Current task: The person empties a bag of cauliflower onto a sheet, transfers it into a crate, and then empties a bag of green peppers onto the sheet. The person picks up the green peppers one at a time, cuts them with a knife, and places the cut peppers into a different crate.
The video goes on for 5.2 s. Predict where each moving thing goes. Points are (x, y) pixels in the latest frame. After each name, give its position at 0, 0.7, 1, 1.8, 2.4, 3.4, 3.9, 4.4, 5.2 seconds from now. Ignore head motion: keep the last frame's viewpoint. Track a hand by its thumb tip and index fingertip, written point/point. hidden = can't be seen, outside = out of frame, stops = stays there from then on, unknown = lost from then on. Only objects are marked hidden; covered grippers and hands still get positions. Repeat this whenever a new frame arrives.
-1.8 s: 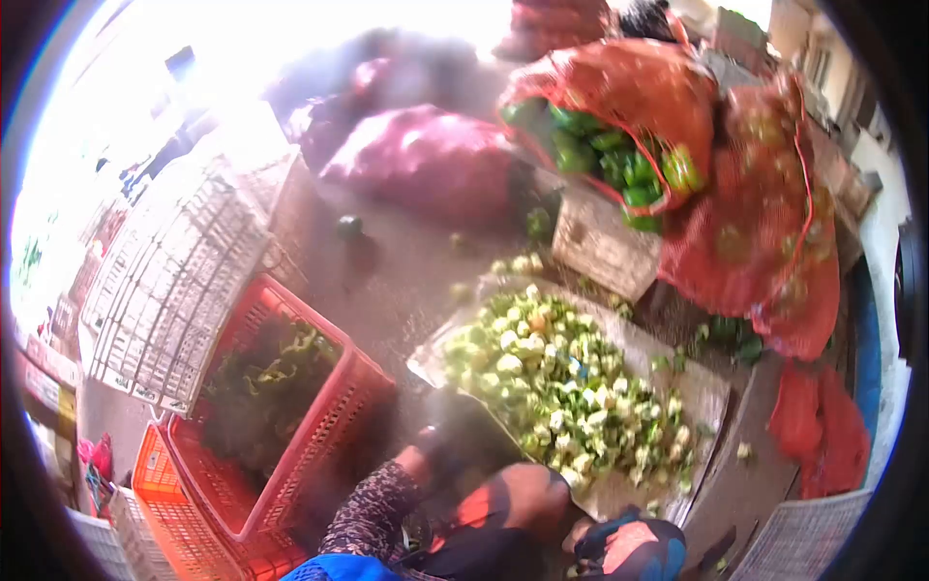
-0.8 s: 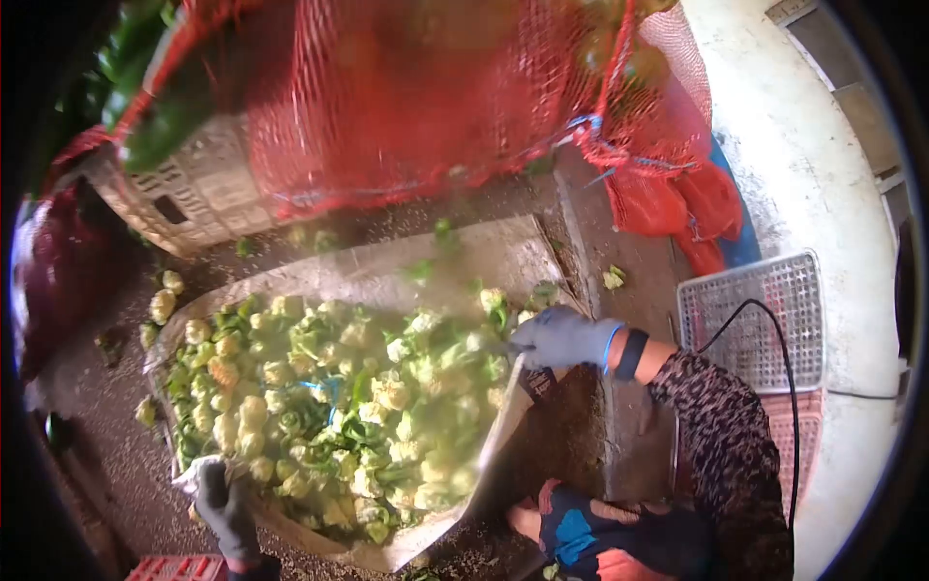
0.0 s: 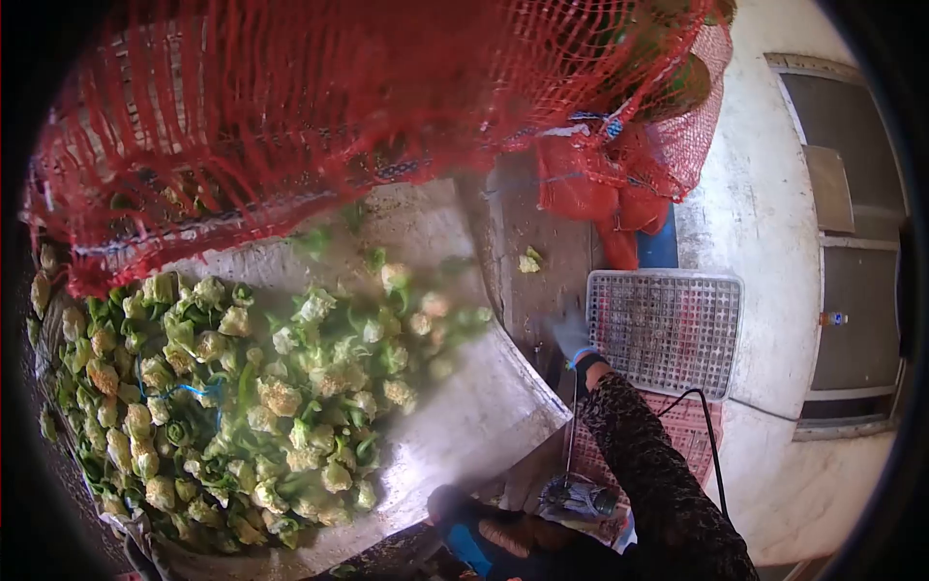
white woven sack sheet: (327, 385) (196, 414) (185, 460) (252, 444) (307, 469) (250, 477) (257, 482) (260, 477) (266, 445)
pile of pale green vegetable pieces: (254, 407) (169, 418) (157, 448) (275, 504) (304, 528) (281, 528) (289, 515) (222, 513) (240, 483)
left hand: (140, 541)/(125, 520) (154, 544)/(134, 531) (169, 564)/(149, 556) (198, 489)/(191, 478) (180, 482)/(176, 468) (191, 507)/(179, 489) (200, 509)/(192, 497) (181, 543)/(142, 505) (180, 441)/(166, 410)
right hand: (539, 316)/(555, 289) (286, 267)/(266, 223) (181, 299)/(159, 253) (301, 439)/(264, 421) (469, 456)/(442, 444) (447, 493)/(435, 478) (477, 484)/(467, 475) (480, 477)/(449, 458) (477, 473)/(451, 457)

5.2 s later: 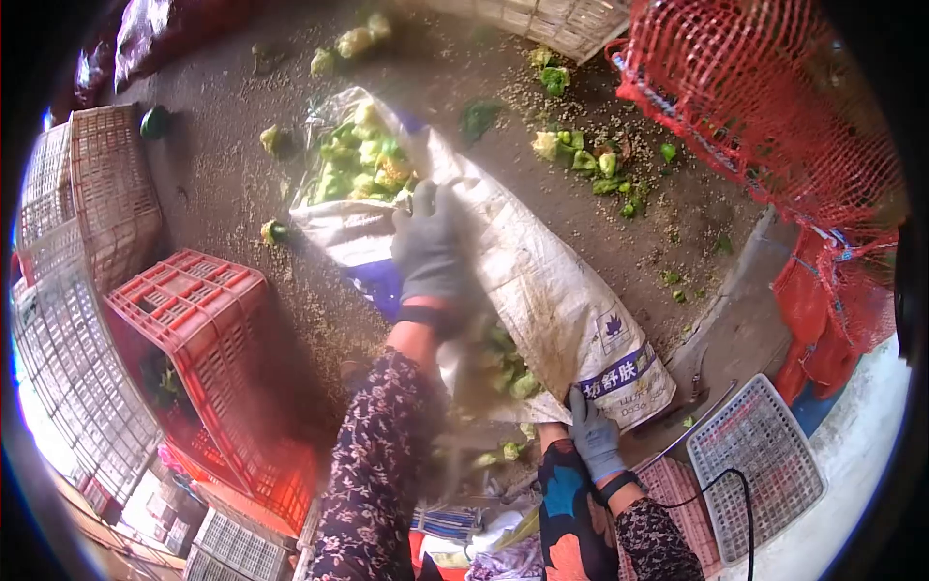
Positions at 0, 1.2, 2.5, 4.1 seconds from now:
white woven sack sheet: (493, 269) (451, 267) (438, 277) (446, 309)
pile of pale green vegetable pieces: (443, 276) (399, 247) (412, 254) (423, 295)
left hand: (440, 215)/(450, 190) (304, 250)/(305, 244) (292, 255)/(295, 233) (307, 304)/(307, 278)
right hand: (576, 416)/(575, 389) (570, 420)/(574, 387) (587, 429)/(588, 392) (601, 438)/(592, 411)

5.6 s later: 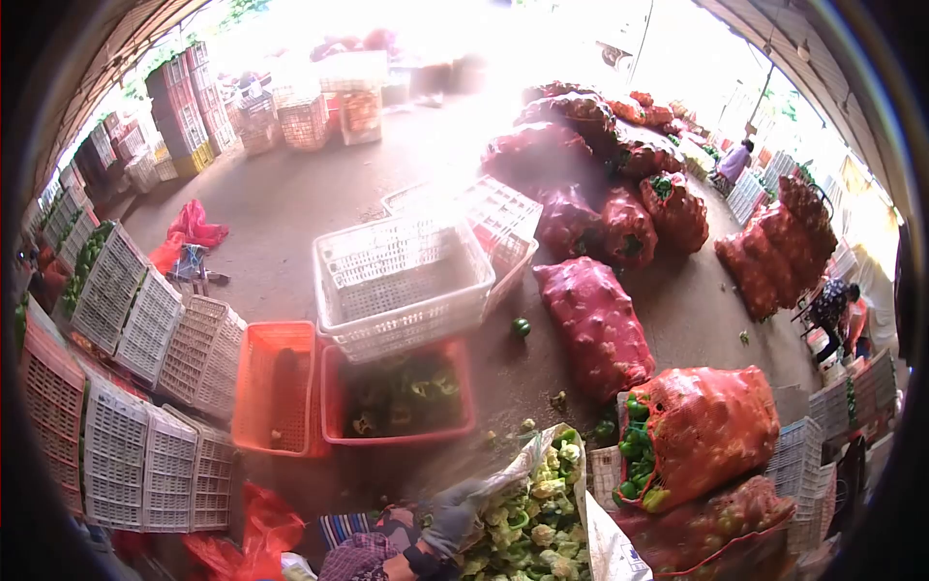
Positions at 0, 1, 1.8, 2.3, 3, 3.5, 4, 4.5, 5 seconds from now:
white woven sack sheet: (559, 523) (571, 450) (640, 306) (608, 227) (536, 154) (488, 155) (496, 152) (516, 136) (514, 144)
pile of pale green vegetable pieces: (534, 523) (541, 374) (643, 225) (581, 150) (524, 102) (468, 125) (433, 226) stops
left hand: (483, 495)/(491, 495) (500, 290)/(506, 292) (611, 187)/(615, 188) (550, 127)/(554, 126) (481, 100)/(485, 101) (419, 153)/(413, 151) (476, 178)/(473, 180) (496, 147)/(480, 144) (487, 138)/(485, 134)
right hand: outside/(600, 580) (619, 479)/(620, 447) (689, 250)/(679, 237) (642, 175)/(634, 169) (584, 111)/(575, 103) (503, 92)/(498, 94) (484, 116)/(483, 119) (492, 117)/(488, 116) (508, 84)/(502, 85)

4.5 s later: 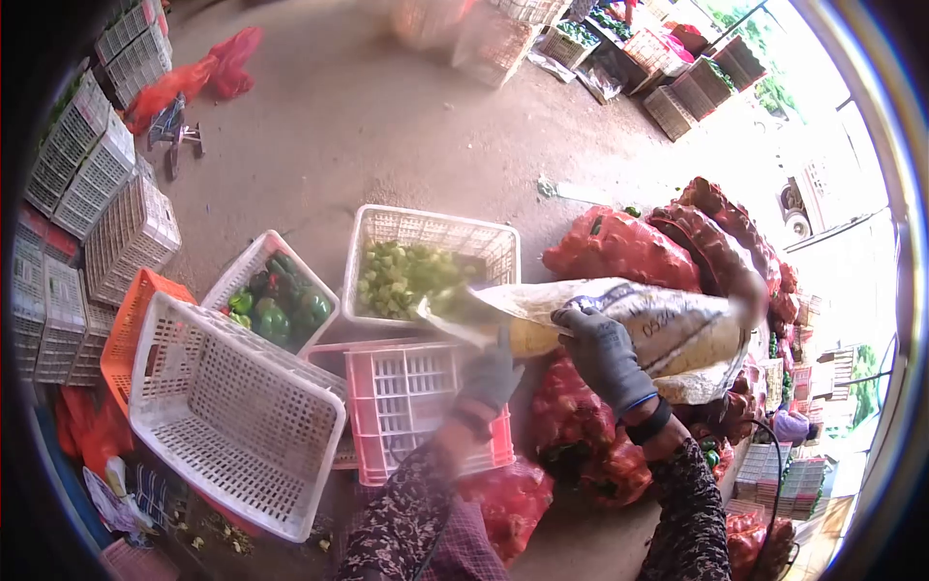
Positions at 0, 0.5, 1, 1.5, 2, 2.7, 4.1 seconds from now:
white woven sack sheet: (610, 327) (590, 338) (583, 376) (576, 484) (581, 417) stops
left hand: (523, 368)/(506, 327) (513, 353)/(520, 340) (553, 403)/(554, 391) (514, 379)/(522, 372) (449, 346)/(444, 331) (436, 347)/(431, 327) (436, 342)/(433, 326)
right hand: (566, 336)/(563, 320) (688, 319)/(679, 294) (701, 402)/(703, 380) (641, 569)/(651, 558) (517, 315)/(514, 308) (448, 281)/(433, 298) (454, 269)/(447, 263)

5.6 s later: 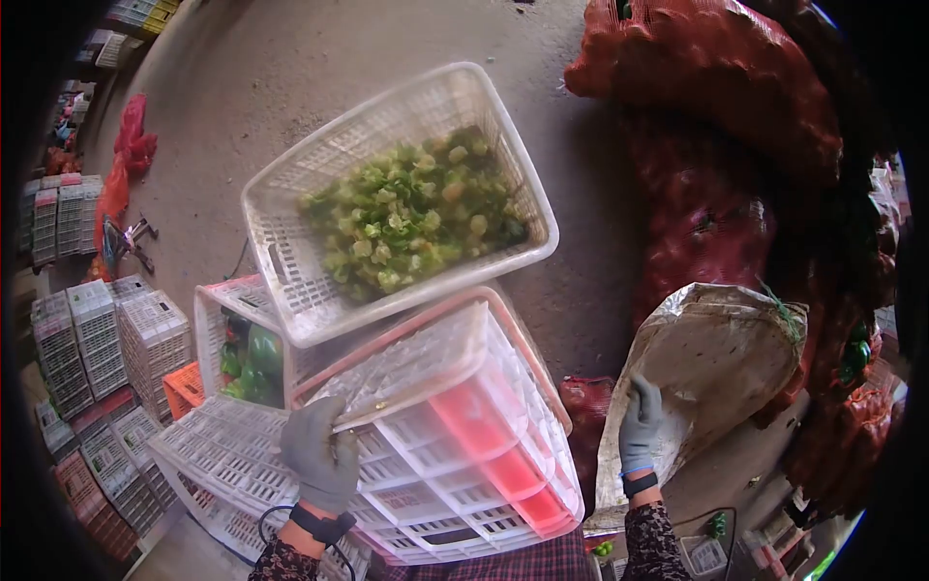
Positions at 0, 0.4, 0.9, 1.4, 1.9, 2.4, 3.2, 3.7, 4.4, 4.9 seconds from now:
left hand: (347, 434)/(340, 406) (337, 432)/(333, 400) (340, 422)/(331, 391) (341, 430)/(329, 395) (337, 434)/(329, 403) (333, 439)/(326, 412) (331, 436)/(326, 409) (332, 434)/(321, 401) (327, 445)/(318, 418) (340, 439)/(337, 412)
right hand: (633, 395)/(636, 377) (454, 208)/(435, 193) (455, 188)/(456, 156) (497, 243)/(482, 227) (520, 278)/(498, 264) (568, 358)/(559, 329) (398, 262)/(384, 251) (396, 264)/(389, 243) (211, 319)/(193, 315) (611, 407)/(656, 386)

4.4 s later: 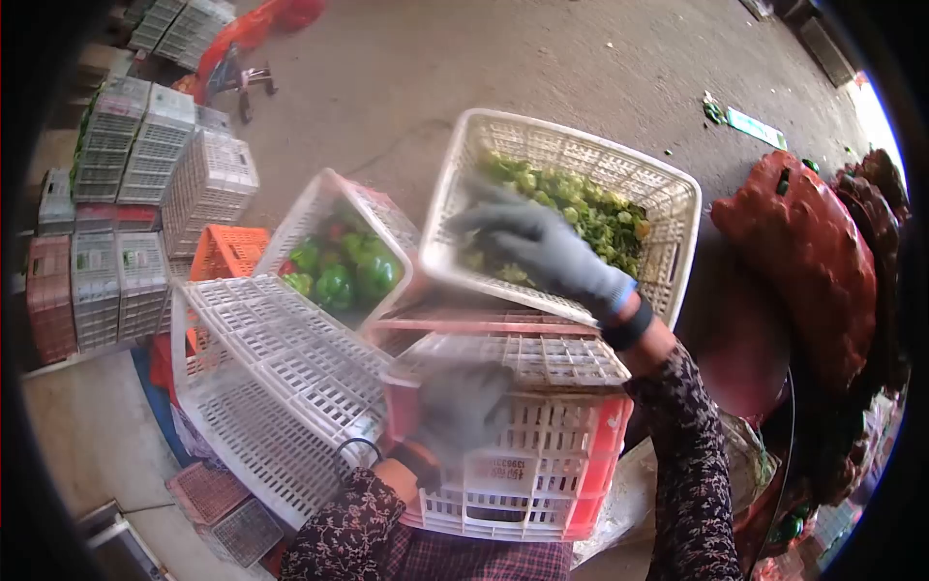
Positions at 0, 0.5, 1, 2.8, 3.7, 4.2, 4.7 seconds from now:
white woven sack sheet: (726, 472) (696, 479) (693, 493) outside outside outside outside
left hand: (501, 403)/(505, 378) (518, 403)/(526, 380) (525, 410)/(530, 393) outside outside (242, 580)/(243, 576) (231, 570)/(232, 565)
right hand: (502, 250)/(473, 230) (628, 464)/(662, 464) (607, 549)/(613, 543) outside outside outside (180, 576)/(179, 573)

